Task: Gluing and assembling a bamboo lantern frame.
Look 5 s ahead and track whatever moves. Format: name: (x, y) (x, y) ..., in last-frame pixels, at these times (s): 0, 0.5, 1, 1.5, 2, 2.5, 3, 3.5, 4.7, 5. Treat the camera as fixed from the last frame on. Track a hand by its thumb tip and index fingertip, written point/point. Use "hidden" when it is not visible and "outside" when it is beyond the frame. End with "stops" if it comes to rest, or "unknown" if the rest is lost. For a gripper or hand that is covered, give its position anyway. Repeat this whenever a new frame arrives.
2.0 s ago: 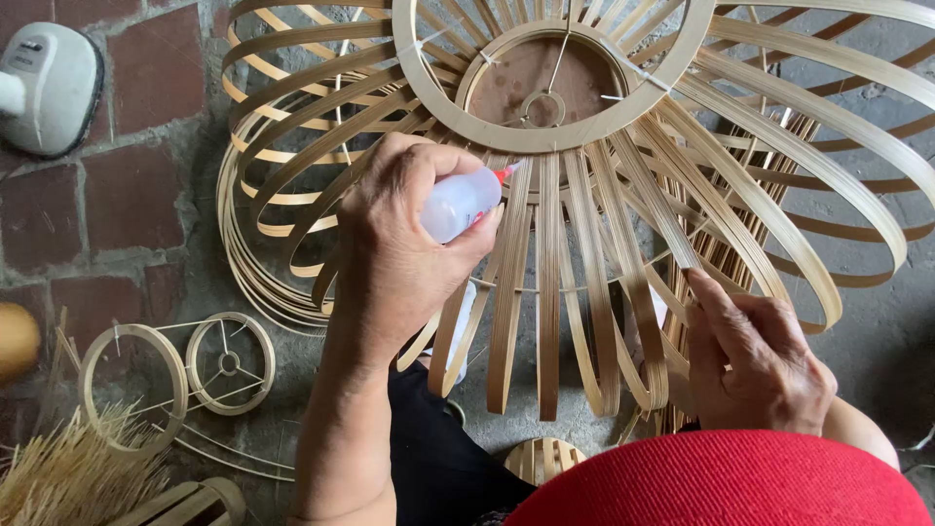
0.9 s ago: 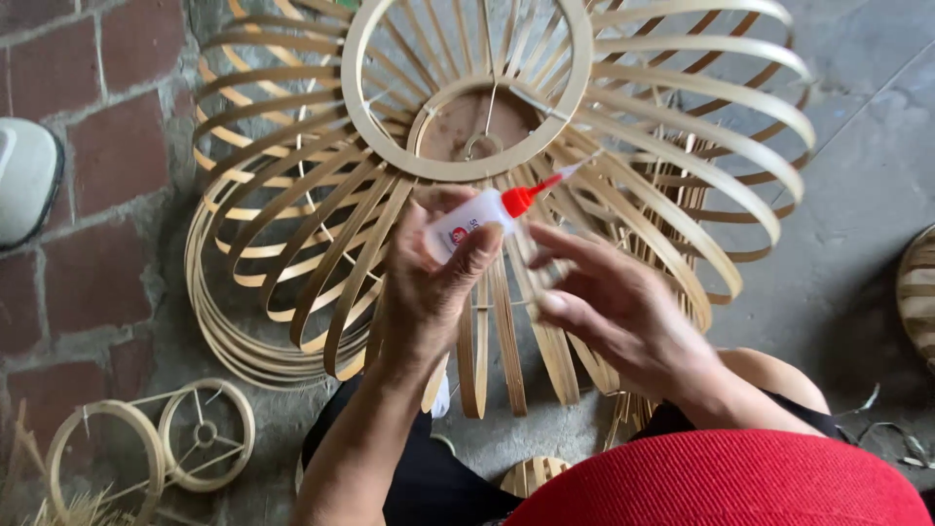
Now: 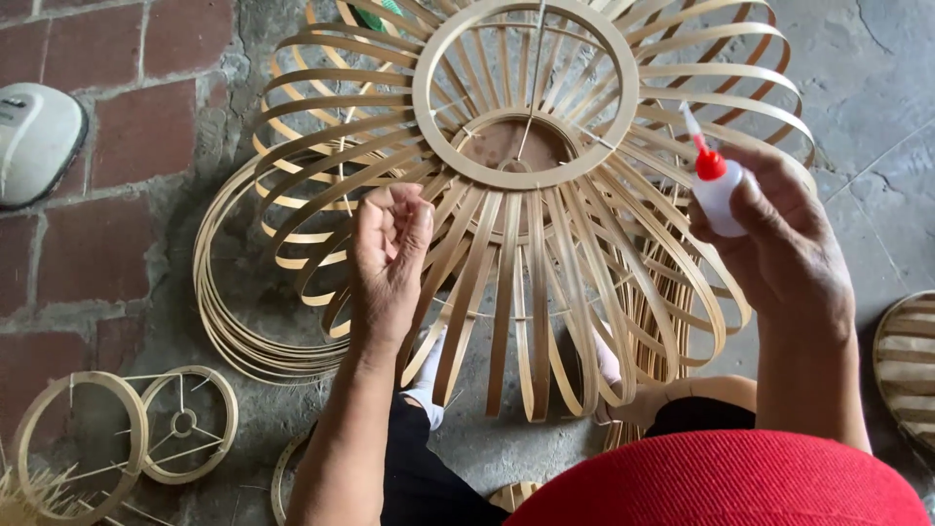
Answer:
white glue bottle with red nozzle: (720, 193) (745, 175) (738, 174) (688, 175) (669, 178) (765, 162) (842, 198) (866, 207) (859, 220) (893, 236)
large bamboo lantern frame: (523, 134) (523, 134) (523, 134) (523, 134) (523, 134) (523, 134) (518, 135) (522, 142) (493, 144) (479, 159)
left hand: (425, 213)/(421, 198) (427, 215)/(426, 201) (438, 209)/(431, 187) (449, 209)/(442, 188) (452, 208)/(447, 190) (465, 128)/(457, 136) outside outside (594, 64)/(590, 71) (570, 81)/(565, 82)
right hand: (751, 189)/(718, 162) (758, 173)/(754, 148) (740, 175)/(755, 170) (672, 173)/(704, 159) (649, 186)/(680, 166) (788, 155)/(795, 147) (875, 206)/(881, 196) (902, 209)/(914, 193) (899, 235)/(896, 225) (934, 251)/(933, 242)

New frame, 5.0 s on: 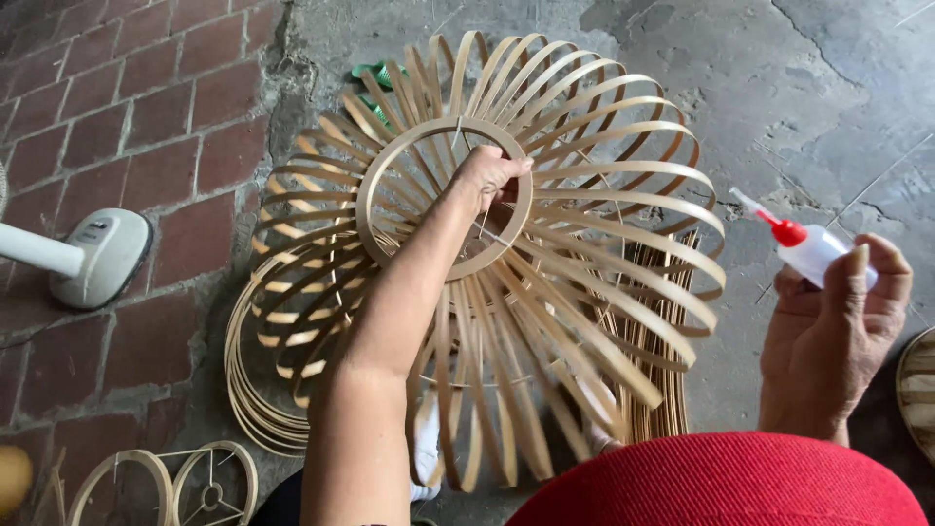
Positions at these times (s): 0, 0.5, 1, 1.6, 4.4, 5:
white glue bottle with red nozzle: (818, 256) (844, 254) (808, 251) (803, 246) (744, 409) (744, 409)
large bamboo lantern frame: (467, 234) (449, 233) (461, 223) (483, 213) (523, 221) (521, 225)
left hand: (531, 160)/(529, 160) (491, 226)/(491, 223) (455, 262)/(472, 249) (420, 267)/(446, 253) (483, 261)/(479, 263) (489, 281)/(483, 285)
right hand: (857, 265)/(860, 257) (878, 264)/(868, 248) (847, 255)/(816, 241) (837, 267)/(801, 251) unknown

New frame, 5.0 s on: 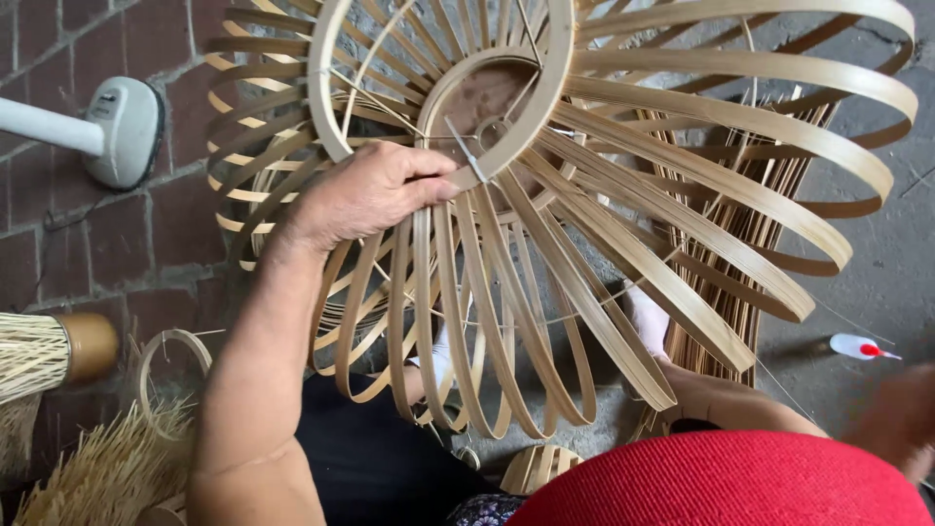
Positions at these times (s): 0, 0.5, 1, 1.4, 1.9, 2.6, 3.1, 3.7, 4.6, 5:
large bamboo lantern frame: (482, 110) (466, 120) (453, 119) (454, 104) (460, 107) (474, 106) (472, 112) stops
left hand: (457, 192)/(459, 192) (463, 171)/(463, 153) (471, 166)/(466, 159) (470, 162)/(471, 149) (472, 165)/(473, 150) (487, 165)/(469, 155) (489, 163)/(477, 150) (494, 162)/(481, 150) (478, 160)/(483, 148) (484, 168)/(474, 154)

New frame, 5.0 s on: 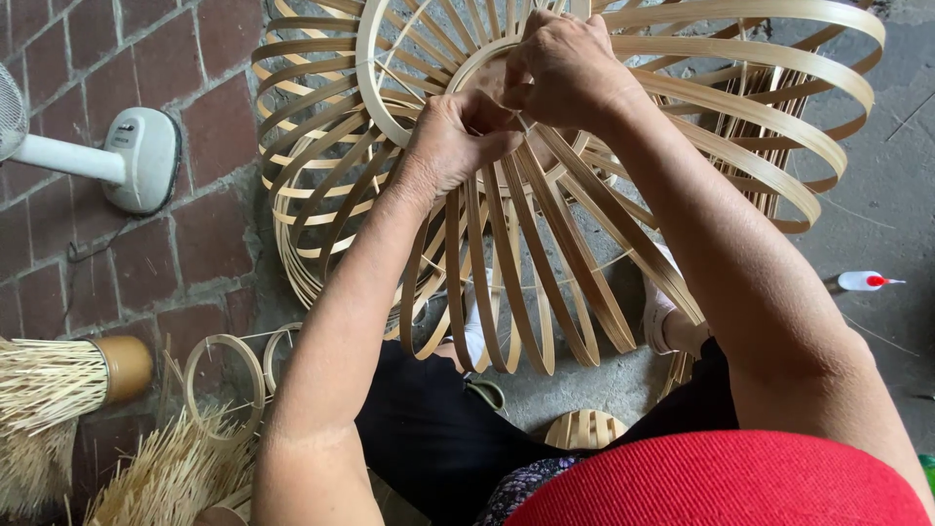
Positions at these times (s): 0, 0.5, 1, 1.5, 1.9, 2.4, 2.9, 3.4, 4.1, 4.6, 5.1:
large bamboo lantern frame: (508, 91) (512, 91) (509, 94) (510, 95) (519, 92) (530, 97) (554, 90) (562, 92) (567, 94) (561, 99) (558, 102)
left hand: (519, 140)/(507, 129) (526, 137)/(504, 132) (522, 138)/(510, 132) (506, 155)/(497, 136) (505, 150)/(497, 143) (510, 142)/(496, 151) (532, 156)/(501, 152) (527, 140)/(513, 149) (525, 144)/(511, 153) (533, 143)/(508, 147) (536, 146)/(519, 155)
right hand: (508, 102)/(514, 93) (506, 98)/(511, 97) (509, 105)/(511, 96) (590, 296)/(595, 256) (574, 308)/(584, 246) (584, 308)/(593, 246) (584, 306)/(600, 242) (598, 307)/(599, 240) (593, 301)/(598, 239) (580, 287)/(599, 224) (581, 274)/(586, 217)

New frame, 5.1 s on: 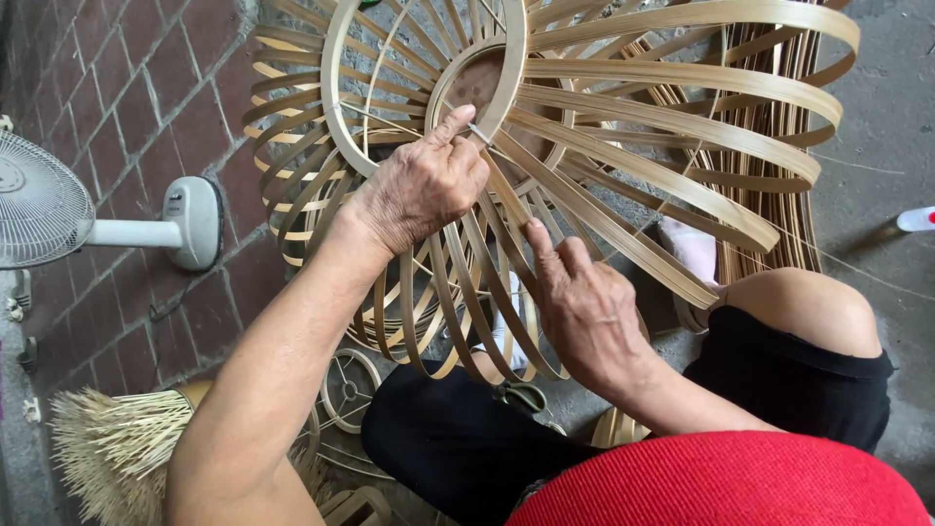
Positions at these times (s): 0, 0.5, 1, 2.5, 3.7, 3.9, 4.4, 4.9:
large bamboo lantern frame: (482, 110) (473, 113) (465, 108) (433, 101) (450, 102) (455, 107) (465, 98) (489, 108)
left hand: (472, 157)/(459, 168) (467, 160)/(457, 169) (461, 162)/(457, 171) (455, 167)/(454, 147) (470, 172)/(463, 150) (474, 167)/(467, 146) (463, 168)/(459, 151) (467, 190)/(457, 170)
right hand: (545, 275)/(535, 218) (538, 276)/(535, 220) (528, 275)/(529, 220) (507, 246)/(503, 199) (502, 226)/(512, 193) (506, 212)/(517, 200) (503, 209)/(501, 226) (487, 198)/(498, 227)

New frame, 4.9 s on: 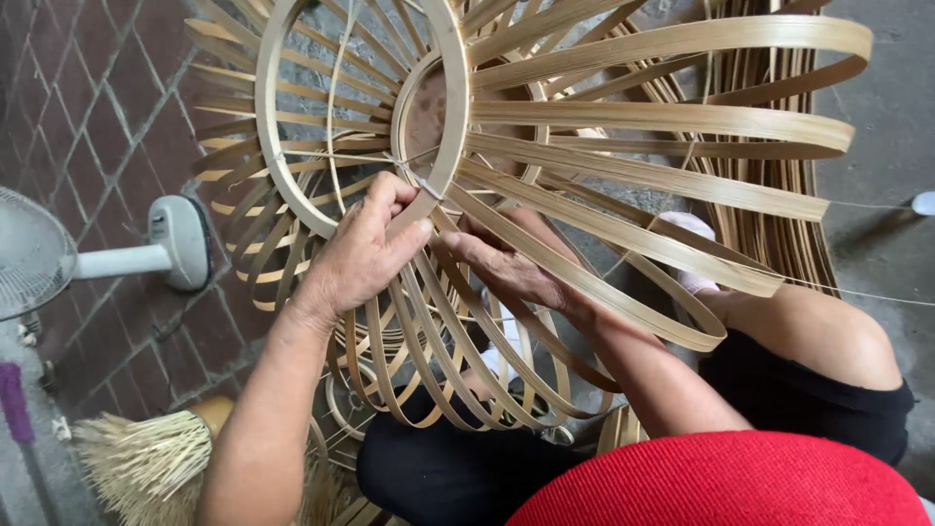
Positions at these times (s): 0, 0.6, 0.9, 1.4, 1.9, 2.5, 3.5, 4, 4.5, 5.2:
large bamboo lantern frame: (438, 131) (419, 132) (412, 132) (413, 130) (413, 127) (408, 138) (393, 176) (398, 170) (402, 169) (391, 176)
left hand: (427, 227)/(416, 202) (424, 225)/(414, 202) (427, 221)/(416, 204) (427, 219)/(414, 207) (431, 213)/(418, 204) (423, 216)/(413, 205) (431, 229)/(420, 209) (431, 231)/(419, 209) (432, 229)/(421, 213) (424, 201)/(419, 208)
right hand: (448, 240)/(468, 260) (453, 235)/(477, 256) (450, 235)/(477, 255) (457, 231)/(482, 245) (451, 226)/(473, 244) (457, 239)/(480, 243) (538, 345)/(517, 310) (542, 339)/(524, 307) (533, 342)/(520, 308) (532, 336)/(515, 307)

